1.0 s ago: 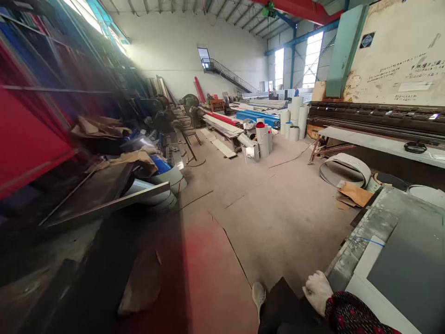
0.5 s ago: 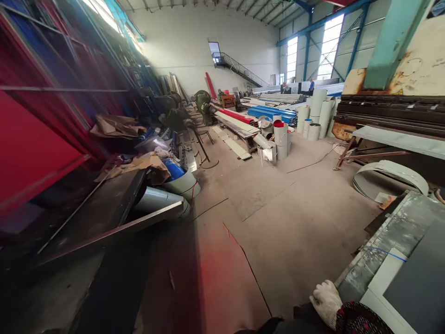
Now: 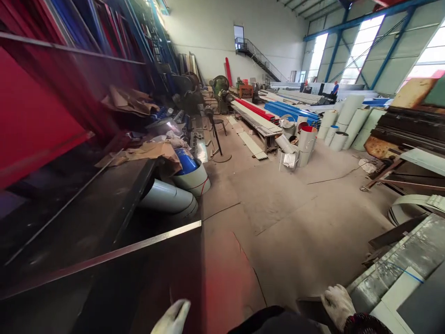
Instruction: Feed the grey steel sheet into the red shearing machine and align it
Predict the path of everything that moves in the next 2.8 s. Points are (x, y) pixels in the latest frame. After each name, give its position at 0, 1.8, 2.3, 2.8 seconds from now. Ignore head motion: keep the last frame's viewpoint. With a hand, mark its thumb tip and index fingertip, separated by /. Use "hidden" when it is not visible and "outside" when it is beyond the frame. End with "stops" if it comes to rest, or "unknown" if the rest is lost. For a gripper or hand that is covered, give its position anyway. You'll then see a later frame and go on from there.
right hand: (324, 289)/(328, 302) (247, 162)/(248, 165) (244, 160)/(245, 163) (239, 161)/(239, 165)

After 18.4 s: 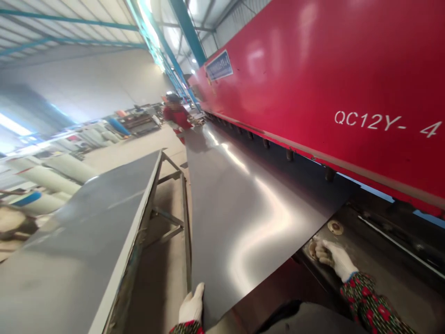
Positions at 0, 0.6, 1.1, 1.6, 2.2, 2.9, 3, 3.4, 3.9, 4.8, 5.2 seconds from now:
large grey steel sheet: (240, 195) (255, 187) (242, 182) (237, 180) (226, 173) (232, 183) (232, 184) (231, 187) (231, 185) (231, 189) (234, 190)
right hand: (319, 241)/(319, 245) (284, 259)/(285, 274) (280, 261)/(277, 271) (282, 265)/(283, 278) (285, 265)/(286, 274) (270, 283)/(272, 301) (269, 284)/(270, 303) (268, 285)/(268, 305) (268, 285)/(272, 306) (270, 284)/(272, 305) (268, 286)/(269, 308)

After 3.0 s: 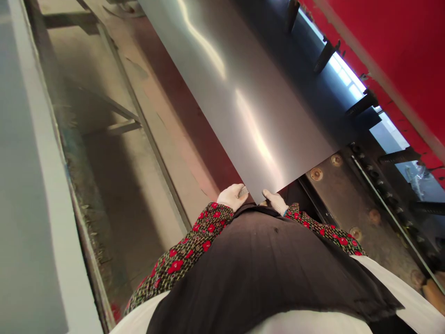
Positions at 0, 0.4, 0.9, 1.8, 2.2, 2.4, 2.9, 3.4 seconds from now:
large grey steel sheet: (236, 76) (235, 79) (235, 78) (234, 84) (239, 87) (239, 88) (239, 90) (236, 71)

